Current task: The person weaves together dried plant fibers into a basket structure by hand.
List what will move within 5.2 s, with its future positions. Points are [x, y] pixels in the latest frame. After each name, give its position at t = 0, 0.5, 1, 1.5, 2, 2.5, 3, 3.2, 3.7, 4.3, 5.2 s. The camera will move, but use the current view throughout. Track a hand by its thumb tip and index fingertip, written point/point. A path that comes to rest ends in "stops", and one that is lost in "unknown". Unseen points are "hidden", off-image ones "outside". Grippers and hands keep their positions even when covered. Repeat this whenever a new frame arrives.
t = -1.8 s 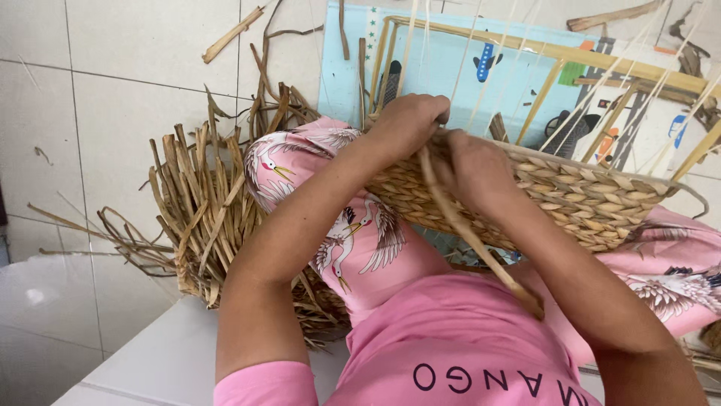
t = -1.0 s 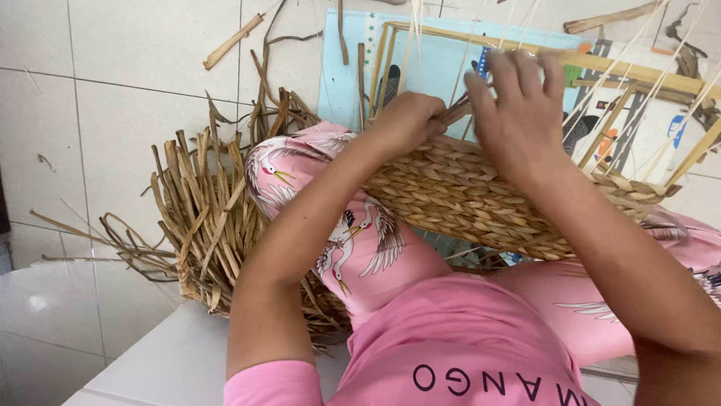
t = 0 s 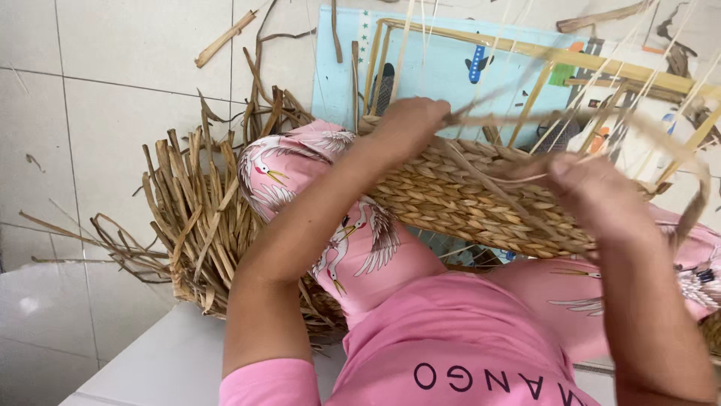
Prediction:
woven basket on a rectangular frame: [513, 175] [515, 183] [511, 175] [508, 177] [510, 175] [506, 181] [505, 178] [505, 182] [502, 177] stops
dried water hyacinth strand: [625, 116] [607, 176] [547, 181] [494, 185] [518, 216] [500, 198] [522, 112] [575, 150] [561, 154] [637, 159] [593, 141]
dried water hyacinth strand: [496, 192] [479, 181] [492, 126] [577, 84] [531, 117] [518, 144] [506, 169] [502, 179] [528, 187] [520, 185] [507, 182]
left hand: [442, 125]/[441, 122] [440, 130]/[441, 128] [442, 134]/[451, 128] [450, 139]/[446, 129] [442, 142]/[447, 138] [460, 137]/[465, 131] [462, 144]/[462, 136] [462, 141]/[459, 130] [465, 138]/[467, 135] [473, 142]/[491, 135] [467, 146]/[478, 136]
right hand: [555, 167]/[525, 190] [477, 151]/[484, 124] [463, 170]/[475, 156] [465, 132]/[459, 126] [587, 116]/[659, 58] [496, 156]/[503, 148] [516, 129]/[504, 119] [475, 146]/[476, 111] [598, 122]/[646, 89] [497, 178]/[504, 161] [552, 136]/[549, 116]

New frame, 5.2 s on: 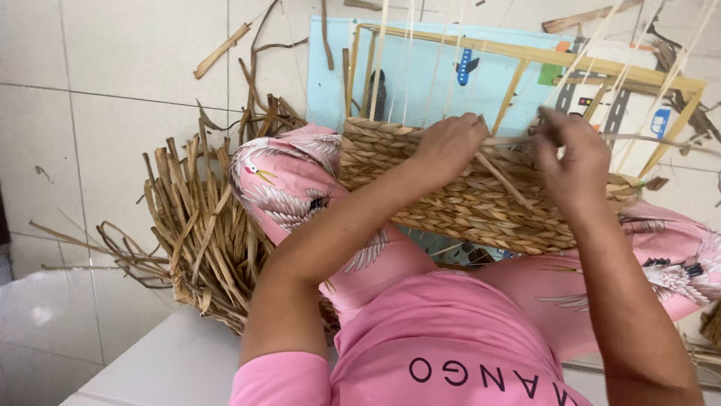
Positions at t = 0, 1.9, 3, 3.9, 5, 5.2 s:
woven basket on a rectangular frame: [496, 171] [499, 166] [490, 188] [488, 178] stops
dried water hyacinth strand: [586, 138] [546, 188] [546, 188] [577, 182] [513, 228] [510, 223]
dried water hyacinth strand: [504, 180] [488, 174] [486, 196] hidden hidden hidden
dried water hyacinth strand: hidden [535, 137] [567, 179] [583, 110] [496, 58] [484, 80]
left hand: [465, 146]/[476, 136] [378, 123]/[380, 115] [458, 171]/[462, 163] [479, 147]/[472, 145] [469, 144]/[476, 143] [468, 146]/[470, 140]

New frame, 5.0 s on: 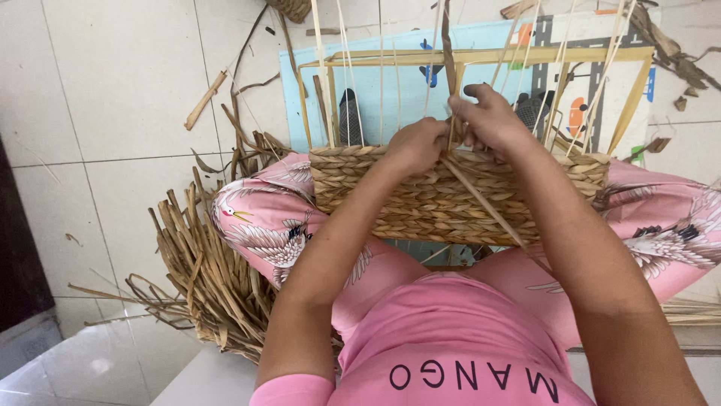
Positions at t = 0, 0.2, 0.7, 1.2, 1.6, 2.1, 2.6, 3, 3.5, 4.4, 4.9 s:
dried water hyacinth strand: [496, 214] [491, 210] [494, 209] [500, 214] [481, 192] [587, 69] [525, 125] [576, 124] [586, 136] [607, 141] [503, 191]
dried water hyacinth strand: [448, 51] [442, 74] [466, 99] [517, 143] [567, 138] [584, 137] [541, 173] [512, 198] [491, 163] [534, 105] [541, 89]
left hand: [441, 138]/[449, 135] [441, 140]/[442, 134] [441, 137]/[436, 129] [437, 137]/[431, 123] [455, 138]/[462, 130] [464, 140]/[461, 132] [468, 137]/[467, 132] [467, 145]/[467, 137] [474, 144]/[481, 137] [481, 139]/[478, 135] [473, 138]/[476, 130]
right hand: [453, 102]/[466, 94] [470, 139]/[472, 137] [495, 133]/[511, 124] [570, 128]/[577, 132] [500, 188]/[518, 171] [489, 144]/[491, 141] [505, 139]/[485, 149] [530, 136]/[551, 98] [494, 181]/[508, 166] [524, 140]/[526, 135] [520, 139]/[500, 153]

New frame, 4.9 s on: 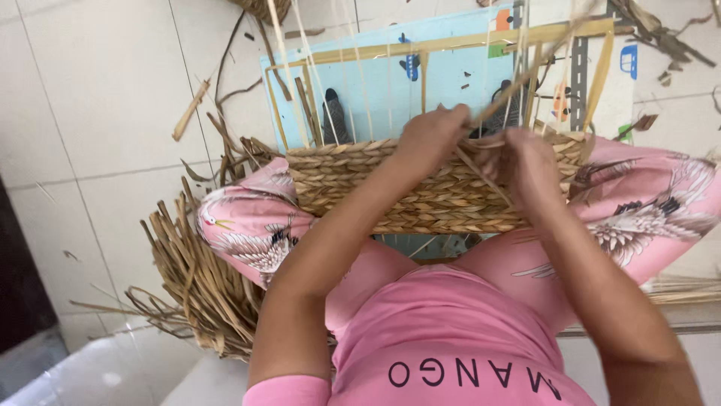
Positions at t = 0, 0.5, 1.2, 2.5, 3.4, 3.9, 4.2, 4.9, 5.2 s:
woven basket on a rectangular frame: [442, 171] [435, 140] [445, 156] [445, 156] [449, 171] [448, 172] [442, 170] [442, 174] [445, 177]
dried water hyacinth strand: [490, 184] [505, 183] [490, 192] [490, 192] [490, 192] hidden hidden hidden hidden
dried water hyacinth strand: hidden hidden hidden [518, 127] [568, 141] [567, 146] [504, 111] [603, 114] [563, 126]
left hand: [459, 132]/[462, 123] [482, 126]/[482, 128] [198, 234]/[194, 233] [402, 148]/[404, 137] [455, 155]/[454, 151] [461, 139]/[473, 125] [474, 134]/[469, 128] [469, 133]/[466, 128] [473, 136]/[474, 127]
right hand: [506, 129]/[487, 145] [529, 144]/[534, 143] [525, 165]/[533, 157] [556, 158]/[553, 131] [467, 142]/[472, 132] [490, 177]/[504, 156] [529, 117]/[529, 102] [568, 97]/[555, 126] [613, 163]/[651, 102]

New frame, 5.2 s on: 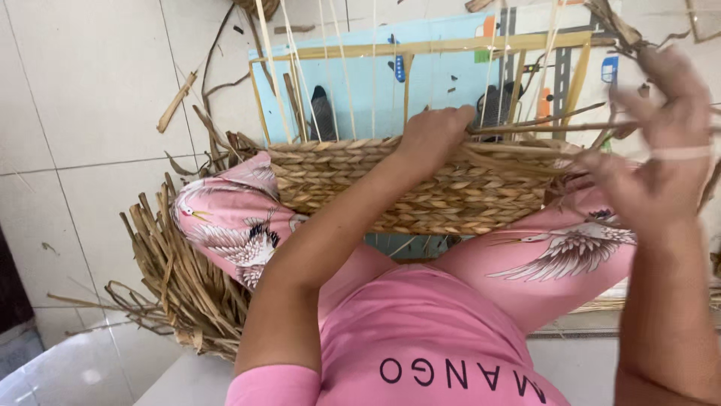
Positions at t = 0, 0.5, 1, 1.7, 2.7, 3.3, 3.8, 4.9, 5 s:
woven basket on a rectangular frame: [428, 175] [411, 174] [412, 172] [414, 171] [407, 167] stops
dried water hyacinth strand: [541, 127] [508, 132] [586, 128] [509, 166] [650, 141] [611, 141] [593, 69] [528, 127] [563, 111]
left hand: [457, 134]/[459, 125] [456, 136]/[451, 141] [463, 143]/[470, 132] [468, 148]/[467, 130] [467, 140]/[469, 138] [483, 152]/[490, 136] [487, 135]/[481, 132] [480, 136]/[488, 120] [482, 135]/[487, 122]
right hand: [588, 155]/[622, 99] [530, 146]/[528, 121] [503, 168]/[509, 147] [482, 146]/[482, 133] [518, 150]/[517, 129] [522, 147]/[528, 134] [512, 127]/[508, 109] [582, 115]/[589, 87] [613, 101]/[625, 71]

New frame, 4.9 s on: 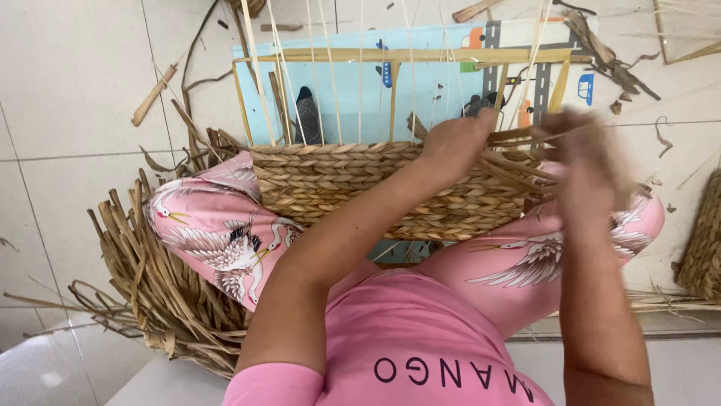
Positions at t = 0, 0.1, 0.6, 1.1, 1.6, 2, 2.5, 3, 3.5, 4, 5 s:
dried water hyacinth strand: [518, 134] [551, 120] [557, 128] [551, 150] [609, 110] [573, 108] [571, 142] [566, 159] [528, 141] [581, 135] [592, 148]
left hand: [470, 142]/[478, 126] [472, 141]/[477, 128] [470, 146]/[477, 143] [482, 137]/[479, 130] [493, 153]/[500, 137] [499, 145]/[494, 139] [497, 139]/[499, 133] [494, 141]/[500, 125] [499, 142]/[495, 140] [507, 138]/[510, 133] [509, 140]/[509, 135]
right hand: [572, 124]/[578, 98] [600, 111]/[611, 84] [581, 128]/[610, 87] [576, 161]/[591, 164] [536, 156]/[541, 142] [514, 140]/[513, 128] [568, 146]/[556, 138] [579, 148]/[589, 118] [532, 153]/[529, 132] [516, 174]/[523, 162] [530, 158]/[523, 149]

